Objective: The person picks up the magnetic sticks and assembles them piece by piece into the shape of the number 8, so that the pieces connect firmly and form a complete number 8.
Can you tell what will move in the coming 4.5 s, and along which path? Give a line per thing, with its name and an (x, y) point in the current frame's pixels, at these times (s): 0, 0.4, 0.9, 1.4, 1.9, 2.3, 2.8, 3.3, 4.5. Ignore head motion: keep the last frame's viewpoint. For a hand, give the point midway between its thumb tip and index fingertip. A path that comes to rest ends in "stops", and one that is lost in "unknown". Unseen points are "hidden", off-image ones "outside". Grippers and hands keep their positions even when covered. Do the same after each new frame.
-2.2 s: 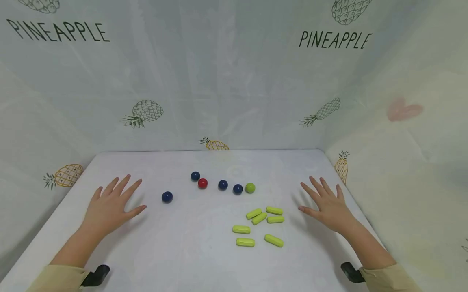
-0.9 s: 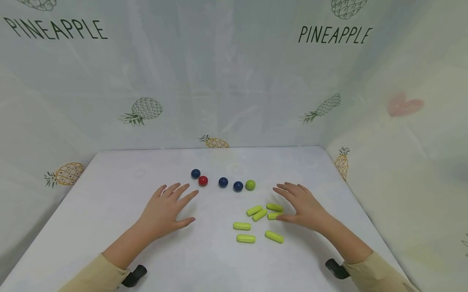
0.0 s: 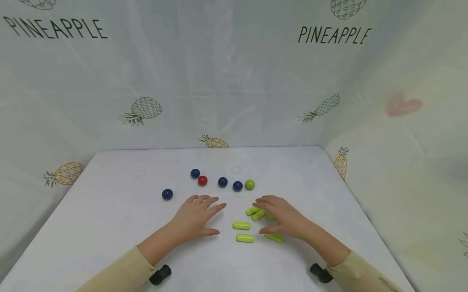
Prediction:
lime green magnetic stick: (241, 225) (241, 225) (241, 225) (241, 226) (238, 223) (227, 217) (214, 209) (205, 204) (202, 201)
left hand: (222, 222) (230, 226) (236, 228) (238, 231) (234, 226) (223, 220) (210, 212) (200, 207) (198, 206)
right hand: (258, 222) (254, 226) (252, 230) (252, 231) (250, 226) (245, 218) (235, 210) (226, 201) (222, 183)

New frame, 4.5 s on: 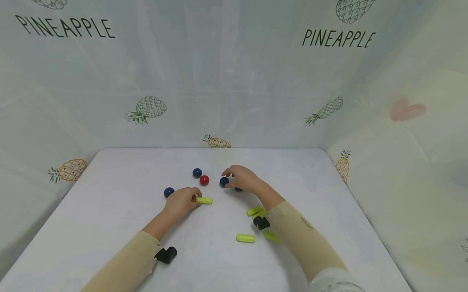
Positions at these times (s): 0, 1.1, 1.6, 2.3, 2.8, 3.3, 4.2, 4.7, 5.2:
dark blue magnetic ball: (224, 182) (223, 186) (220, 195) (219, 200) stops
left hand: (200, 205) (201, 204) (201, 205) (200, 204) (200, 204) (201, 204) (177, 197) (168, 195) (165, 195)
right hand: (224, 183) (220, 189) (219, 200) stops

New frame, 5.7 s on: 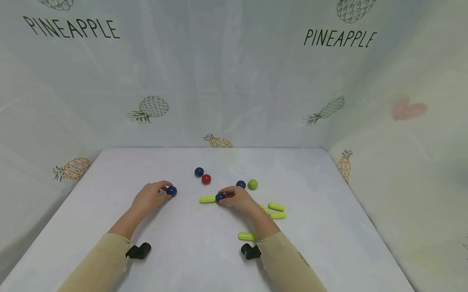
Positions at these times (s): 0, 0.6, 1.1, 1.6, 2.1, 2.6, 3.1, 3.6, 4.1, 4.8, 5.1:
dark blue magnetic ball: (171, 191) (173, 194) (179, 197) (185, 199) (190, 200) (193, 200) stops
left hand: (169, 193) (173, 196) (179, 201) (186, 203) (191, 203) (193, 204) stops
right hand: (219, 199) (219, 199) (220, 200) (220, 200) (220, 199) (220, 199) (220, 199) (220, 199) (220, 200) (227, 206) (229, 213)

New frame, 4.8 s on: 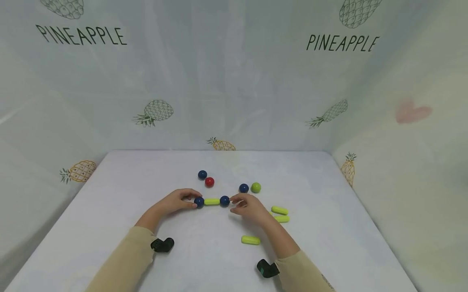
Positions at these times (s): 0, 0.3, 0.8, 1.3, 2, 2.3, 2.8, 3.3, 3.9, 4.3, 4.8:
lime green magnetic stick: (251, 240) (251, 240) (251, 240) (251, 240) (250, 240) (247, 237) (236, 230) (222, 225) (210, 221) (204, 217) (202, 215)
right hand: (230, 208) (232, 215) (240, 228) (244, 240) (248, 246) (245, 243) (234, 234) (219, 228) (206, 221) (201, 216) (200, 214)

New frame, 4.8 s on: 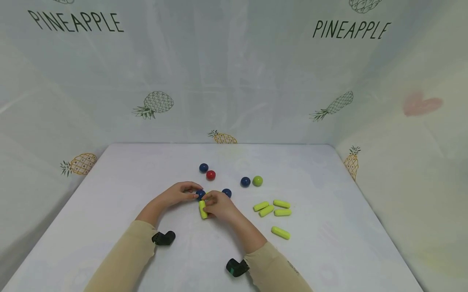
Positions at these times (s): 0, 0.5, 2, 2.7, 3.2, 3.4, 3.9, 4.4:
right hand: (201, 208) (200, 206) (213, 186) (213, 179) stops

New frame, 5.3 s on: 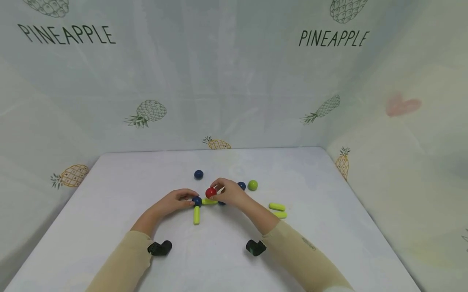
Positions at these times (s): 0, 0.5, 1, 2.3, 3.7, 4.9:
red magnetic ball: (211, 193) (212, 204) (210, 212) (200, 228) (196, 228) (196, 228)
right hand: (210, 195) (211, 206) (210, 216) (200, 232) (198, 232) (205, 214)

